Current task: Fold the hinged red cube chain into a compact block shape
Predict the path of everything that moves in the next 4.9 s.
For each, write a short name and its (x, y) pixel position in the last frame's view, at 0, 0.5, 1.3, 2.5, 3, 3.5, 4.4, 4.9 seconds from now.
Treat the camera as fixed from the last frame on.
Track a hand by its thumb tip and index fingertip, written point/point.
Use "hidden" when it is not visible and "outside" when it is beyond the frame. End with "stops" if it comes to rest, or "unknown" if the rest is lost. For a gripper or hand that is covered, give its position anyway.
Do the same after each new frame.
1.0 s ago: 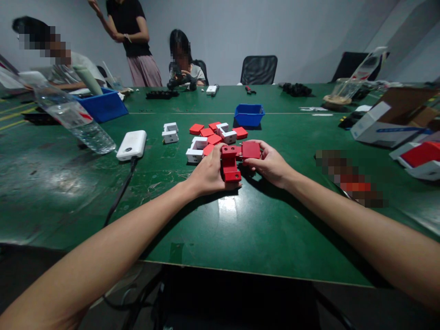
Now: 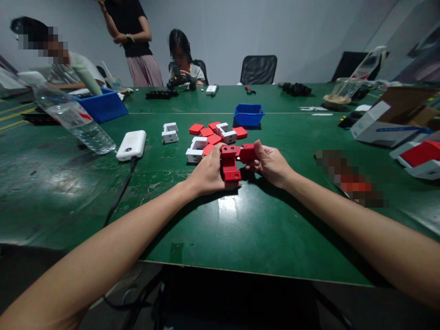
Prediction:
right hand: (251, 141)/(245, 154) (241, 158)/(242, 151) (242, 162)/(246, 149) (238, 165)/(245, 157) (248, 141)/(241, 151) (239, 163)/(245, 148) (240, 160)/(248, 154) (240, 163)/(248, 156)

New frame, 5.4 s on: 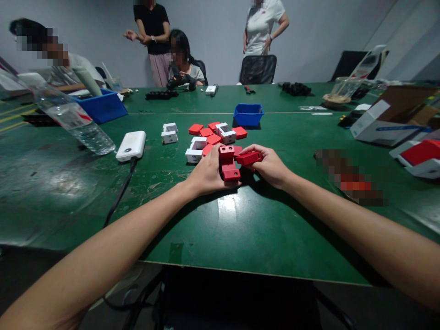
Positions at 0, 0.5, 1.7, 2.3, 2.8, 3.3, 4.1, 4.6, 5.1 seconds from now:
flat red square block: (249, 158) (252, 154) (248, 158) (255, 150) (255, 155) (247, 160) (247, 153) (247, 153) (250, 157)
right hand: (245, 166)/(243, 156) (240, 163)/(244, 151) (238, 164)/(244, 160) (240, 153)/(249, 147) (239, 163)/(253, 144) (240, 170)/(239, 156) (236, 162)/(245, 148) (237, 158)/(247, 148) (241, 165)/(248, 157)

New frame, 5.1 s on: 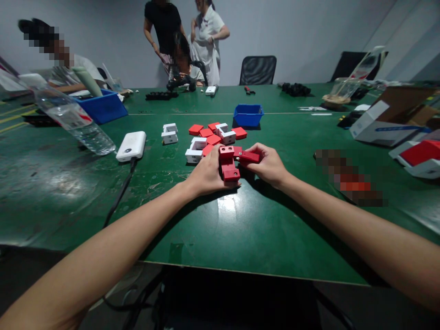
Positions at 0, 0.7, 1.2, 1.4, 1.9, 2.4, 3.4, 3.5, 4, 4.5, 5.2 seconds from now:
right hand: (241, 165)/(247, 157) (241, 159)/(251, 150) (244, 161)/(243, 153) (241, 163)/(242, 156) (240, 157)/(246, 150) (240, 166)/(244, 158) (243, 157)/(246, 153) (245, 150)/(245, 151) (238, 165)/(244, 148) (241, 168)/(245, 160) (238, 167)/(238, 158)

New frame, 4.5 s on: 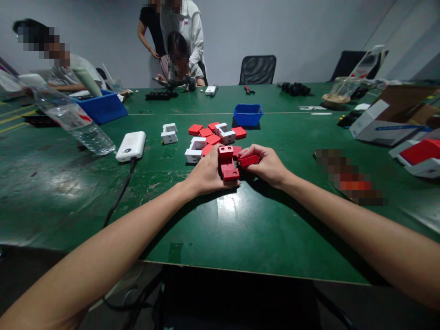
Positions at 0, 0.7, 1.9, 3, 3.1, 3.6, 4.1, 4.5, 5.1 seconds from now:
flat red square block: (248, 160) (245, 156) (238, 158) (247, 153) (247, 153) (253, 155) (250, 155) (248, 155) (246, 150)
right hand: (241, 167)/(244, 160) (237, 166)/(237, 158) (240, 170)/(238, 152) (252, 162)/(241, 149) (248, 163)/(242, 146) (243, 167)/(247, 155) (244, 165)/(244, 151) (241, 165)/(245, 155) (240, 159)/(237, 153)

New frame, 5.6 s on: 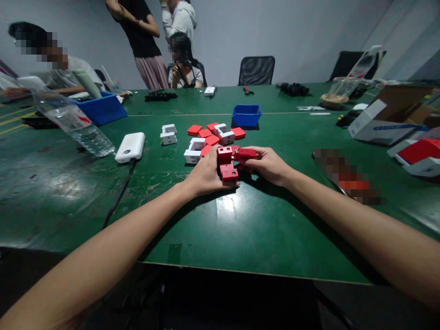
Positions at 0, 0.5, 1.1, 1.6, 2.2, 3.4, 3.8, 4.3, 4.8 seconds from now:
right hand: (240, 164)/(236, 153) (240, 165)/(238, 150) (238, 167)/(242, 151) (236, 170)/(244, 160) (237, 159)/(243, 157) (236, 164)/(232, 157) (238, 158)/(236, 157) (235, 165)/(245, 150) (237, 163)/(243, 145)

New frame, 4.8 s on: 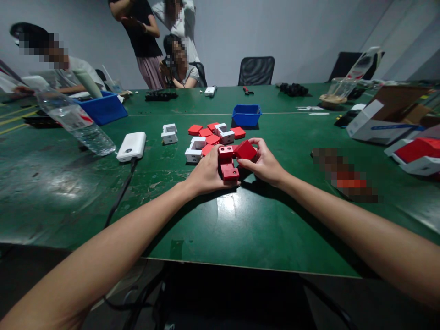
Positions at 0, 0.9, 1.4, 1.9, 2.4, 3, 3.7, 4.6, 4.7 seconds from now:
right hand: (237, 161)/(243, 143) (241, 168)/(242, 149) (243, 166)/(244, 147) (240, 160)/(247, 144) (243, 164)/(243, 154) (255, 156)/(253, 146) (244, 162)/(248, 150) (238, 168)/(238, 159) (238, 166)/(237, 158)

